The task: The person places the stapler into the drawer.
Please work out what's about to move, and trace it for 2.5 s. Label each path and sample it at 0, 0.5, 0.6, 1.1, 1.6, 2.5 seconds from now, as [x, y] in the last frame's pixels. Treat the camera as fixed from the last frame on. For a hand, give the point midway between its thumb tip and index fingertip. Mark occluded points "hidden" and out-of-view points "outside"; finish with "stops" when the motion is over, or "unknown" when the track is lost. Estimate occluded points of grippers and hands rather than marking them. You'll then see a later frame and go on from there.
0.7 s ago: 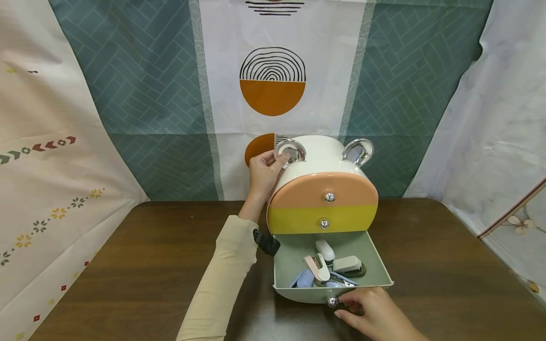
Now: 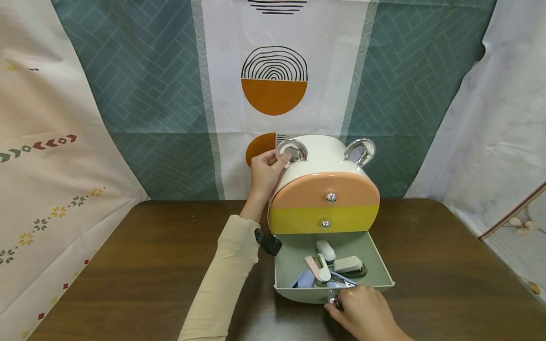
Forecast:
pale green drawer with silver knob: [330, 273] [328, 260] [327, 258] [324, 249] [323, 246] [318, 239]
right hand: [334, 310] [331, 287] [331, 283] [328, 267] [326, 261] [322, 249]

